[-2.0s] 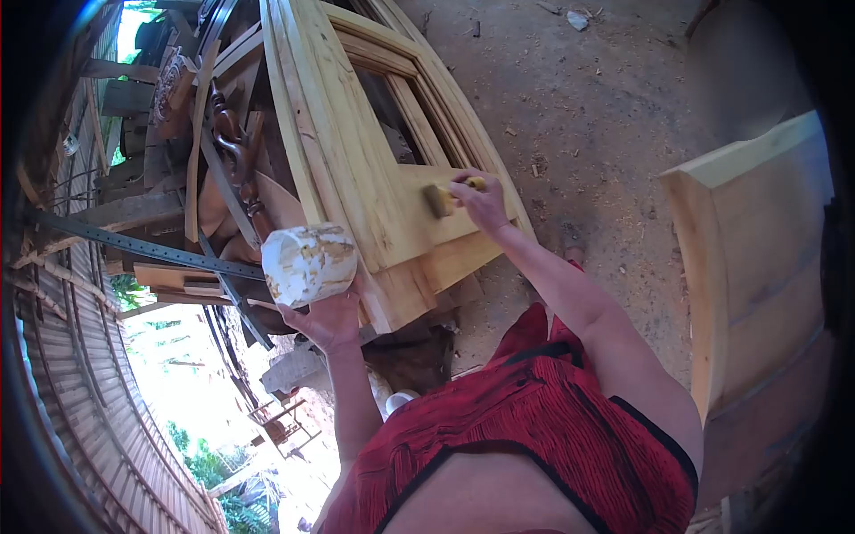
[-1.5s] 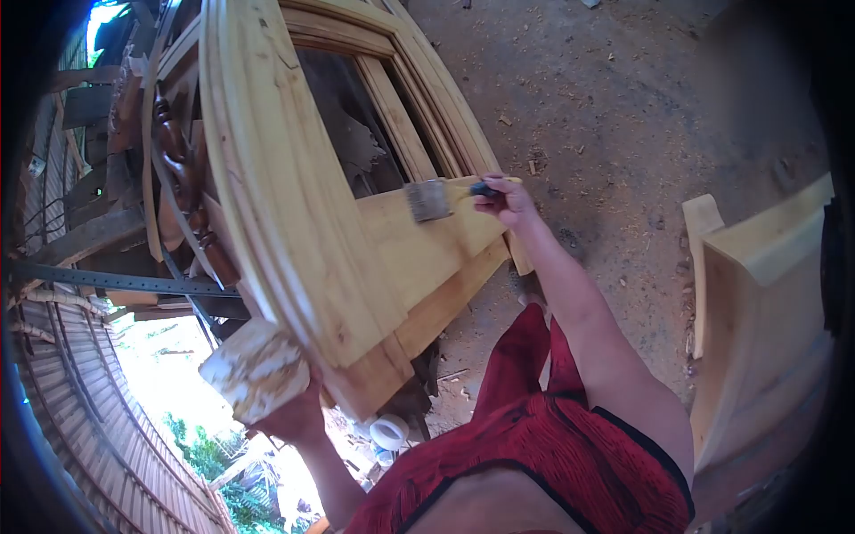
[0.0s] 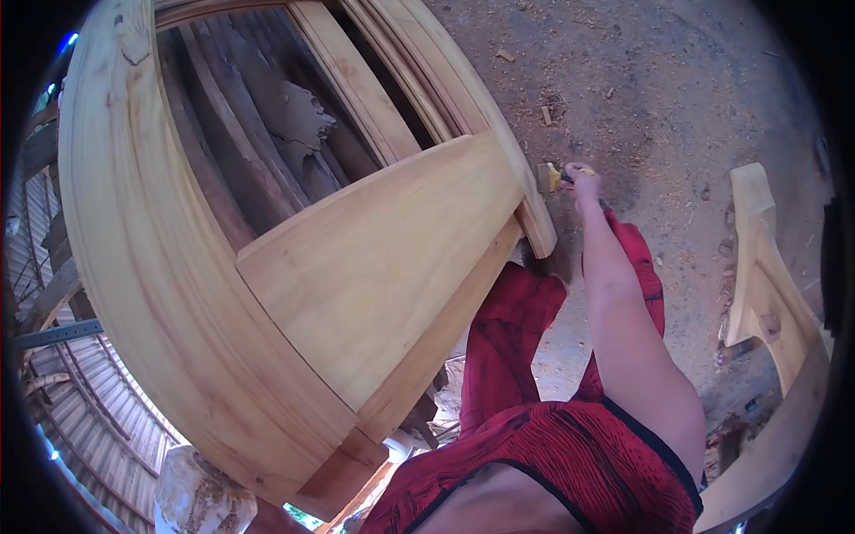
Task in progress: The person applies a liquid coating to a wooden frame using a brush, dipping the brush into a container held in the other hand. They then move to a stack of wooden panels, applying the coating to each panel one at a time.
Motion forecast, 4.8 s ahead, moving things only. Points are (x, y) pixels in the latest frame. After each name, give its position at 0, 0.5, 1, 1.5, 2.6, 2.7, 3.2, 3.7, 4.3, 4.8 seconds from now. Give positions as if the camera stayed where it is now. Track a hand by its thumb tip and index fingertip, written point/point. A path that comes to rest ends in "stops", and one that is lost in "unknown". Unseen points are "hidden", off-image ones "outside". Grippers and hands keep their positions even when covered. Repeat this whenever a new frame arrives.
yellow-handled paintbrush: (558, 176) (462, 333) outside hidden (123, 434) (195, 502) (110, 432) (99, 465) hidden hidden
stained white plastic container: (204, 494) (209, 486) (247, 517) (275, 532) outside outside outside (228, 518) (195, 481) (190, 478)
left hand: (203, 447)/(212, 391) (203, 515)/(206, 451) outside/(241, 505) outside/(278, 521) outside/(357, 531) outside/(361, 529) outside outside/(237, 510) (203, 530)/(210, 481) (187, 524)/(204, 477)
right hand: (567, 164)/(566, 165) (494, 324)/(492, 315) outside unknown

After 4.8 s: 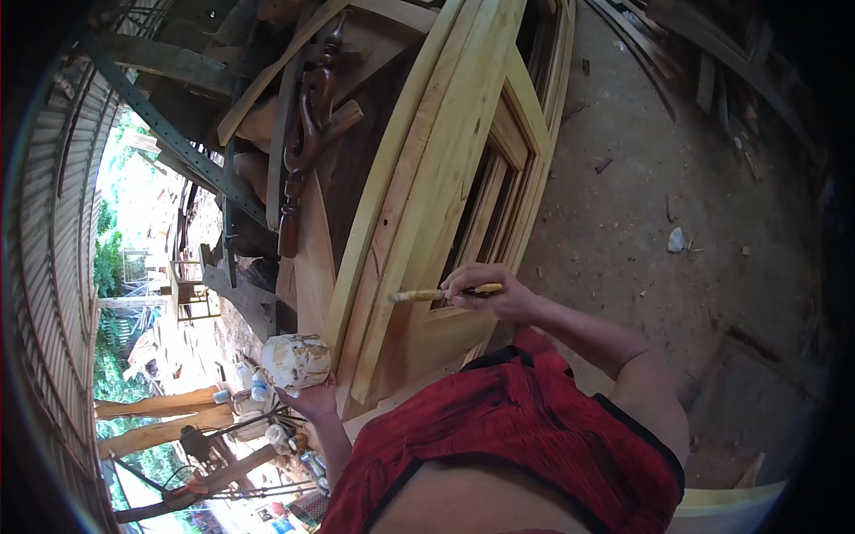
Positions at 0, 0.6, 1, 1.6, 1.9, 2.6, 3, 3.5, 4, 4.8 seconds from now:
yellow-handled paintbrush: (438, 294) (514, 138) (456, 305) (485, 183) (478, 209) (501, 196) (540, 37) (499, 162) (458, 16) (384, 54)
stained white plastic container: (295, 362) (298, 360) (298, 359) (297, 359) (295, 327) (352, 244) (358, 238) (359, 233) (344, 257) (309, 388)
left hand: (275, 386)/(289, 363) (280, 382)/(294, 360) (278, 381)/(293, 357) (276, 384)/(291, 360) (275, 359)/(295, 329) (322, 263)/(341, 246) (327, 253)/(342, 242) (329, 247)/(344, 237) (313, 292)/(333, 259) (297, 428)/(309, 394)
right hand: (457, 304)/(453, 296) (547, 150)/(539, 144) (483, 292)/(478, 292) (526, 193)/(512, 185) (513, 190)/(498, 192) (530, 196)/(521, 193) (562, 43)/(553, 42) (523, 181)/(514, 167) (455, 17)/(457, 12) (369, 51)/(372, 47)

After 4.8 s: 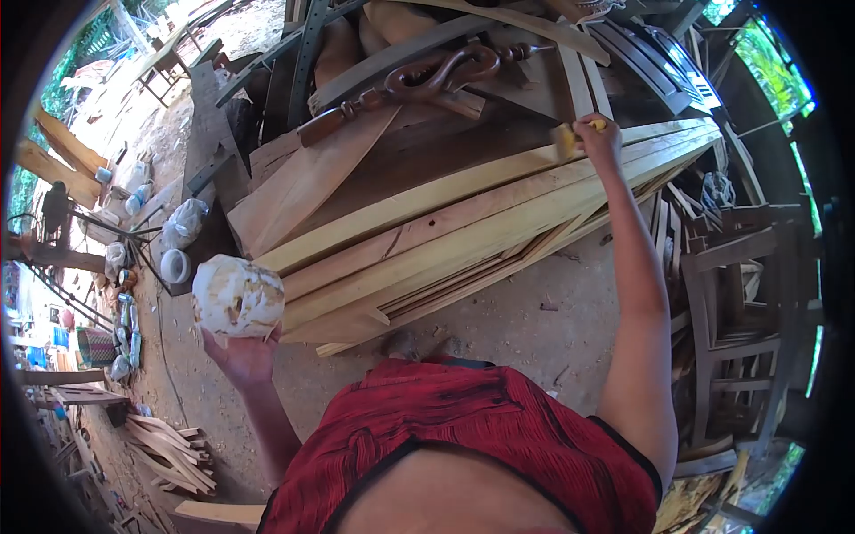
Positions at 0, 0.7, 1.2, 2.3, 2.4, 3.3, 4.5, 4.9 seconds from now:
yellow-handled paintbrush: (574, 135) (354, 222) (539, 219) (554, 291) (542, 292) (616, 237) (633, 136) (607, 182)
stained white plastic container: (238, 298) (221, 265) (290, 208) (512, 189) (522, 192) (521, 187) (515, 181) (517, 181)
left hand: (200, 332)/(229, 299) (181, 299)/(214, 268) (236, 223)/(275, 206) (502, 183)/(497, 174) (517, 187)/(509, 174) (520, 174)/(507, 170) (499, 171)/(496, 167) (501, 169)/(499, 166)
right hand: (573, 122)/(575, 120) (359, 211)/(360, 209) (533, 229)/(530, 223) (564, 308)/(563, 302) (549, 306)/(548, 301) (627, 249)/(624, 245) (631, 134)/(632, 134) (629, 178)/(626, 177)

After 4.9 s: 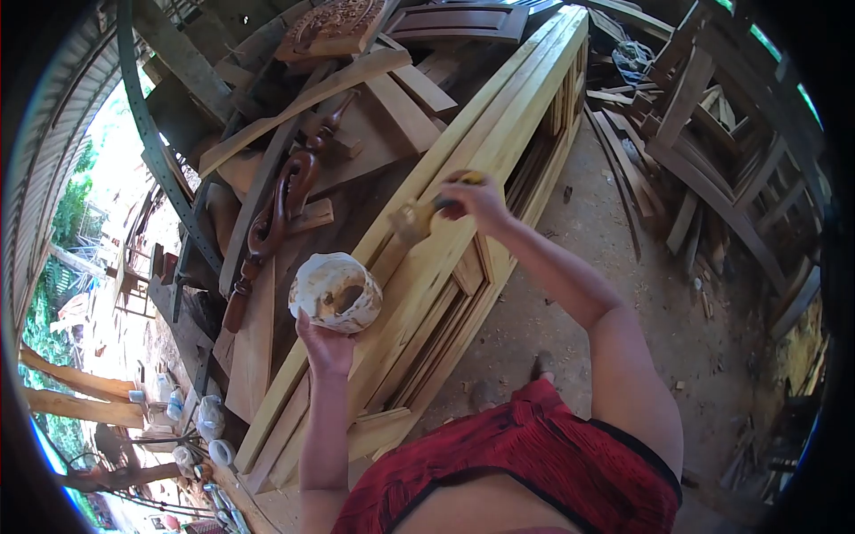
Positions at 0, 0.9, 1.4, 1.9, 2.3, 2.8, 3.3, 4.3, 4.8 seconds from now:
yellow-handled paintbrush: (426, 212) (530, 206) (524, 251) (526, 244) (559, 241) (519, 296) (514, 238) (518, 239) (516, 262)
stained white plastic container: (335, 294) (345, 287) (334, 296) (333, 330) (495, 319) (507, 307) (493, 355) (511, 377) (504, 373)
left hand: (298, 309)/(321, 286) (314, 292)/(326, 282) (315, 297)/(322, 289) (351, 343)/(340, 315) (484, 326)/(474, 321) (506, 314)/(485, 307) (486, 362)/(479, 359) (501, 385)/(501, 381) (496, 382)/(492, 378)
right hand: (446, 185)/(447, 184) (557, 213)/(553, 208) (543, 257)/(541, 254) (543, 246)/(539, 245) (590, 235)/(584, 233) (532, 300)/(529, 297) (538, 246)/(536, 239) (543, 245)/(539, 239) (537, 269)/(534, 264)

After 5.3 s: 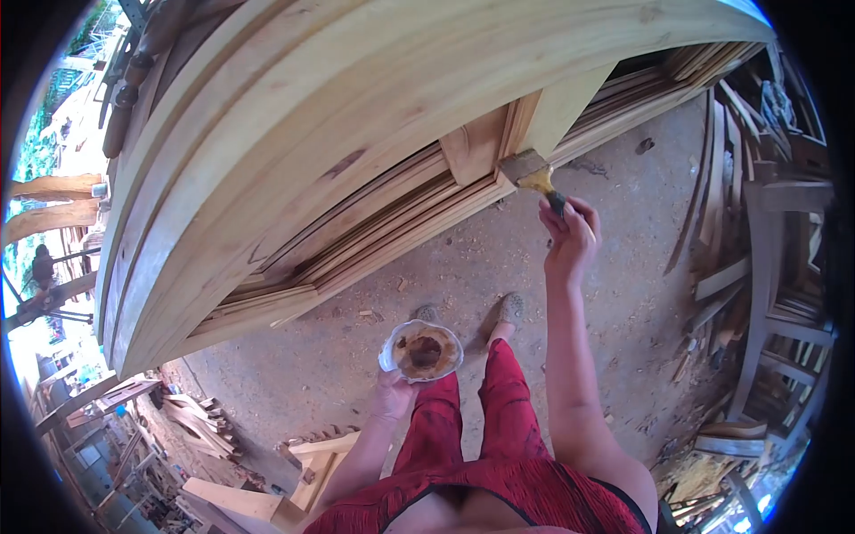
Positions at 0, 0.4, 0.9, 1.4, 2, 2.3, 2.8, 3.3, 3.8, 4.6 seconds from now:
yellow-handled paintbrush: (540, 183) (508, 159) (491, 201) (507, 156) (486, 196) (445, 259) (408, 396) (477, 219) (328, 301) (376, 218)
stained white plastic container: (421, 351) (407, 359) (409, 366) (402, 361) (406, 362) (402, 341) (413, 362) (375, 389) (377, 408) (363, 409)
left hand: (397, 373)/(402, 345) (382, 378)/(390, 355) (382, 389)/(389, 372) (377, 385)/(390, 358) (383, 386)/(392, 361) (384, 367)/(376, 340) (404, 393)/(379, 357) (366, 412)/(361, 391) (368, 429)/(372, 411) (354, 430)/(358, 410)
right hand: (569, 211)/(571, 199) (537, 205)/(541, 191) (511, 212)/(512, 210) (571, 219)/(566, 202) (507, 205)/(511, 201) (517, 289)/(512, 268) (423, 398)/(419, 395) (480, 225)/(478, 219) (331, 314)/(329, 311) (373, 231)/(367, 226)

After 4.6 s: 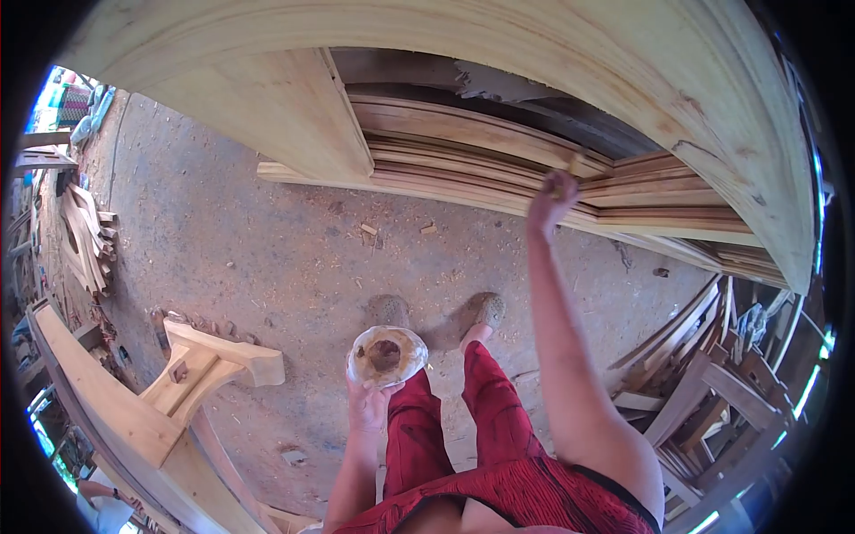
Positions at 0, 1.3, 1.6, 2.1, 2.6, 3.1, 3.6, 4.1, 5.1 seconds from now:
yellow-handled paintbrush: (568, 174) (408, 150) (499, 160) (494, 186) (435, 310) (442, 192) (606, 210) (551, 180) (417, 216)
stained white plastic container: (386, 356) (390, 346) (396, 344) (405, 306) (416, 305) (376, 317) (411, 342) (409, 348) (387, 353)
left hand: (370, 383)/(363, 351) (372, 376)/(358, 338) (375, 375)/(362, 336) (391, 333)/(367, 302) (406, 327)/(375, 291) (365, 340)/(341, 317) (398, 364)/(380, 335) (395, 370)/(378, 339) (372, 374)/(361, 349)
right hand: (548, 178)/(551, 171) (413, 176)/(412, 169) (509, 185)/(508, 175) (502, 207)/(503, 198) (447, 318)/(443, 307) (451, 205)/(451, 197) (608, 221)/(610, 216) (522, 187)/(534, 185) (414, 232)/(415, 226)

